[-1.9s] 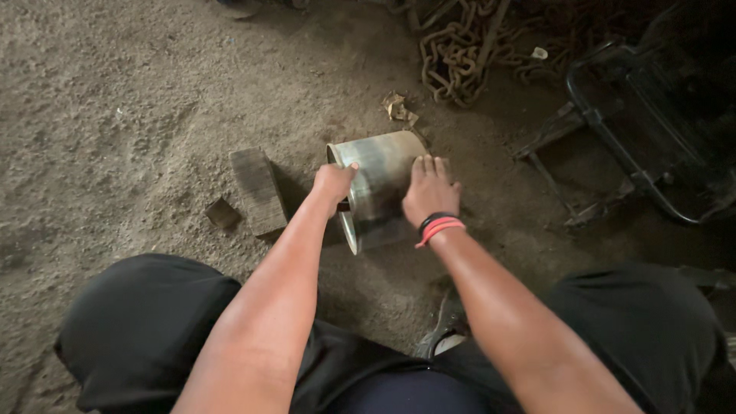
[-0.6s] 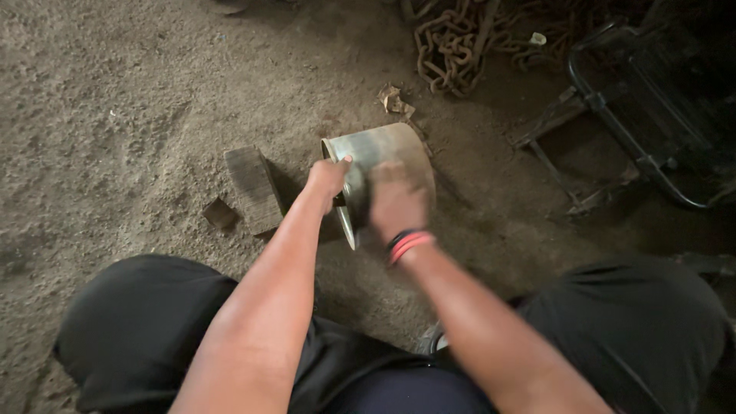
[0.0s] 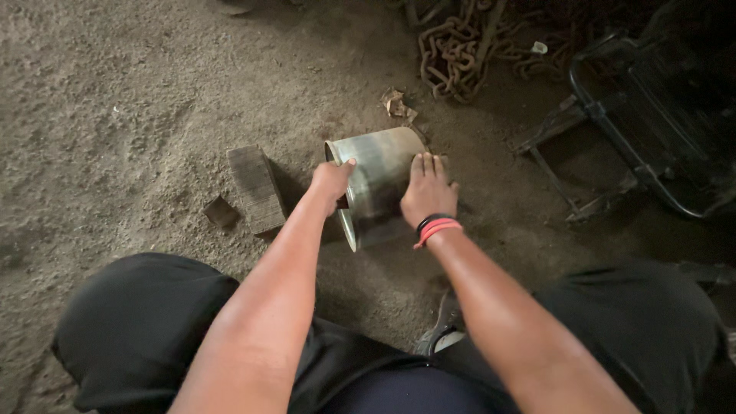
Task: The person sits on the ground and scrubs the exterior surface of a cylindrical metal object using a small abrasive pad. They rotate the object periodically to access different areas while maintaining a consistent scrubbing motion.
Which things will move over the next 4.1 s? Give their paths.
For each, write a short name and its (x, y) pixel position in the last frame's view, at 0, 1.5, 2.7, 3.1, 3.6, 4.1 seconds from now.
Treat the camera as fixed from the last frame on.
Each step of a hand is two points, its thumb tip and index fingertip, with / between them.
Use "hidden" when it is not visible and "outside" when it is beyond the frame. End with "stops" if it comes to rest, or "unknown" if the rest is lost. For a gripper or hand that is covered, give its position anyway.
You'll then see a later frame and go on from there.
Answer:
small abrasive pad: (429, 166) (430, 167) (374, 190) (403, 175) (407, 175) (414, 173)
right hand: (411, 186)/(417, 156) (411, 184)/(419, 156) (370, 207)/(369, 179) (394, 193)/(394, 164) (397, 192)/(398, 165) (402, 189)/(405, 165)

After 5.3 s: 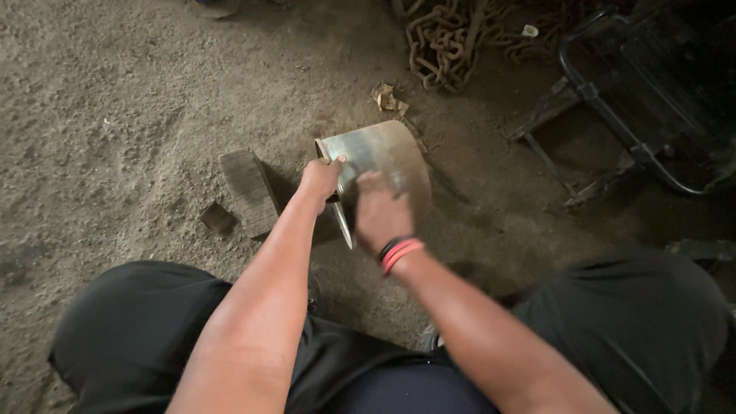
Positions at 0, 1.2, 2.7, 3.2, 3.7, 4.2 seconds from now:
small abrasive pad: (374, 184) (424, 162) (421, 160) (417, 159) (424, 156) (423, 158)
right hand: (370, 200)/(369, 174) (412, 174)/(415, 151) stops

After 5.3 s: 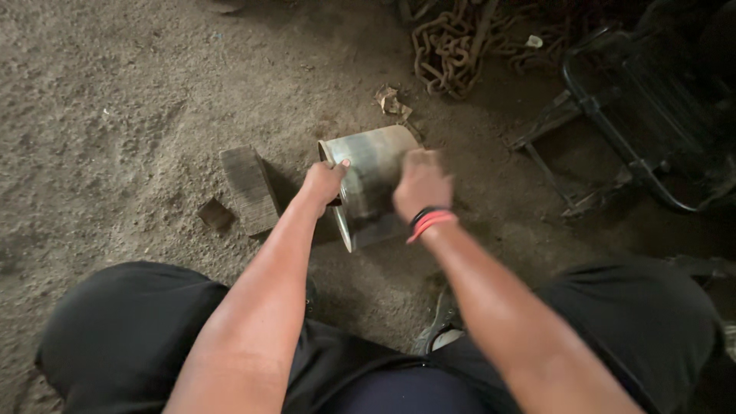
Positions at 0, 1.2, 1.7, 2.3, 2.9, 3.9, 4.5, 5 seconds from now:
small abrasive pad: (422, 161) (366, 181) (375, 176) (366, 182) (390, 171) (369, 188) (401, 173) (397, 176)
right hand: (410, 174)/(412, 155) (363, 196)/(361, 174) (366, 193)/(366, 171) (366, 190)/(367, 172) (381, 184)/(382, 163) (358, 208)/(359, 182) (391, 190)/(391, 165) (388, 190)/(388, 167)

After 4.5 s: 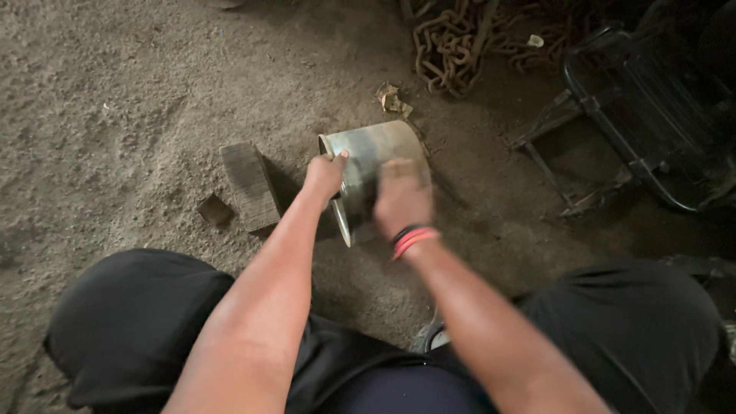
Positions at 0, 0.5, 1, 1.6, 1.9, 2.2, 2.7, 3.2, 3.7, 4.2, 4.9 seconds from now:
small abrasive pad: (399, 171) (395, 174) (391, 174) (420, 164) (367, 185) (426, 161) (426, 162) (427, 161) (429, 157) (425, 159) (386, 173)
right hand: (389, 188)/(390, 164) (386, 188)/(387, 165) (383, 198)/(383, 167) (408, 183)/(412, 154) (365, 203)/(367, 176) (409, 179)/(414, 152) (412, 180)/(416, 154) (411, 177)/(417, 151) (413, 173)/(415, 147) (409, 177)/(412, 149) (376, 191)/(377, 167)

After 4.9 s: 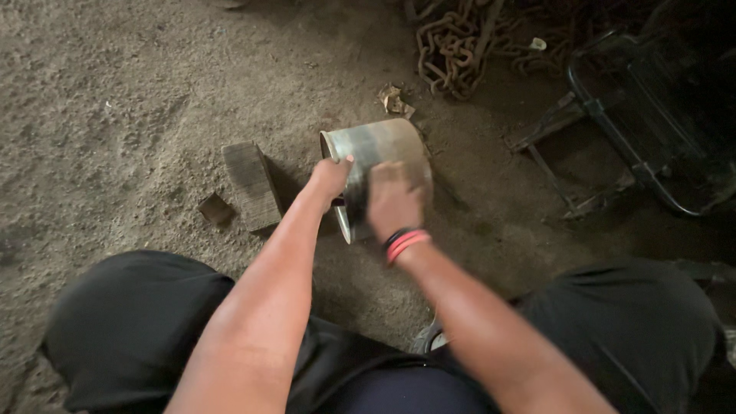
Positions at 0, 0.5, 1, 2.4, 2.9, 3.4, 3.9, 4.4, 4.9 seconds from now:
small abrasive pad: (389, 174) (388, 174) (401, 172) (434, 161) (427, 161) (430, 161) (435, 160) (432, 161) (423, 163)
right hand: (379, 191)/(380, 167) (378, 195)/(379, 169) (388, 186)/(391, 163) (417, 177)/(425, 150) (415, 180)/(418, 153) (413, 180)/(419, 151) (417, 175)/(423, 149) (416, 179)/(420, 152) (409, 179)/(414, 151)

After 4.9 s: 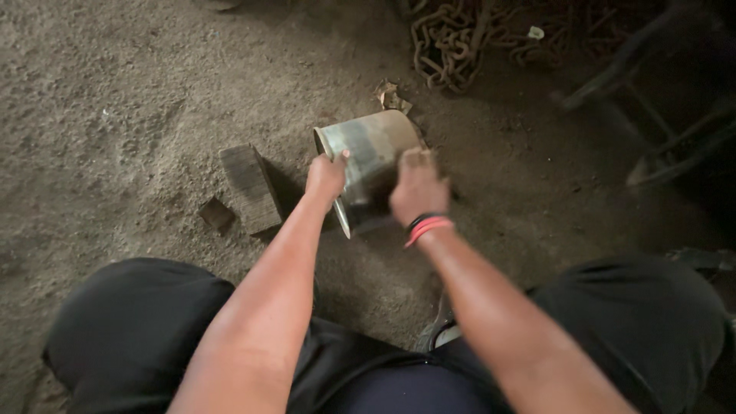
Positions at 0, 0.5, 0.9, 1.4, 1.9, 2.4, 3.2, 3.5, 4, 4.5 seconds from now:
small abrasive pad: (419, 161) (419, 162) (372, 184) (360, 187) (361, 188) (358, 192) (425, 159) (378, 178) stops
right hand: (405, 178)/(409, 149) (404, 180)/(410, 148) (367, 202)/(364, 174) (357, 210)/(355, 180) (354, 215)/(350, 184) (349, 211)/(349, 182) (413, 177)/(415, 147) (373, 195)/(368, 170) (381, 189)/(377, 167) (375, 193)/(375, 166)

